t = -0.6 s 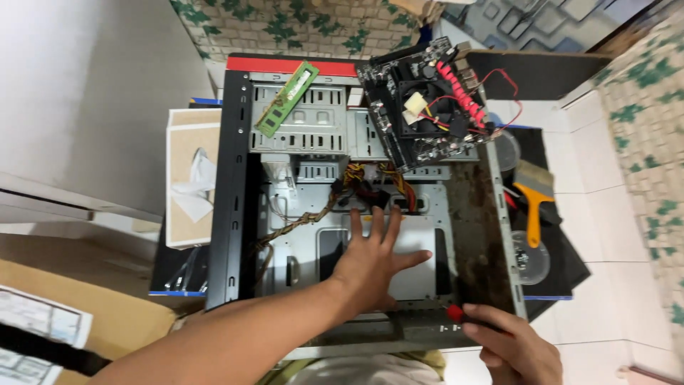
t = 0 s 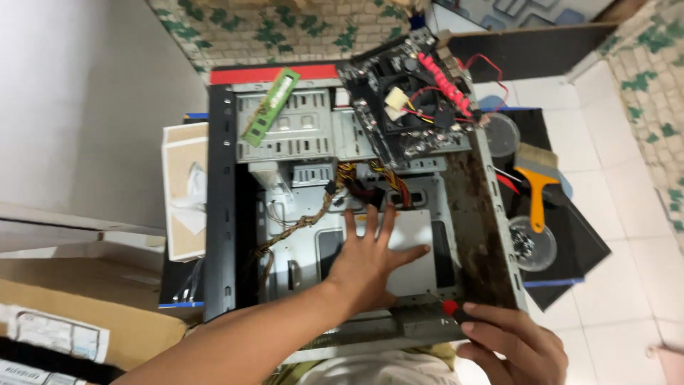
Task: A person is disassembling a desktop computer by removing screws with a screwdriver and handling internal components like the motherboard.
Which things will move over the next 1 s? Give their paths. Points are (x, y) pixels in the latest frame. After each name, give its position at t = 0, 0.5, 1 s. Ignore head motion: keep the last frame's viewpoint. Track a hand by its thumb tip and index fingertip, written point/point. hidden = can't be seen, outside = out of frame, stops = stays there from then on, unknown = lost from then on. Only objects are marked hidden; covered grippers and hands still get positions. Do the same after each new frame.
red and black screwdriver: (457, 310) (468, 320) (462, 314)
left hand: (403, 307)/(429, 244) (402, 307)/(430, 246) (376, 307)/(428, 243)
right hand: (457, 340)/(463, 329) (484, 355)/(470, 327) (481, 349)/(464, 335)

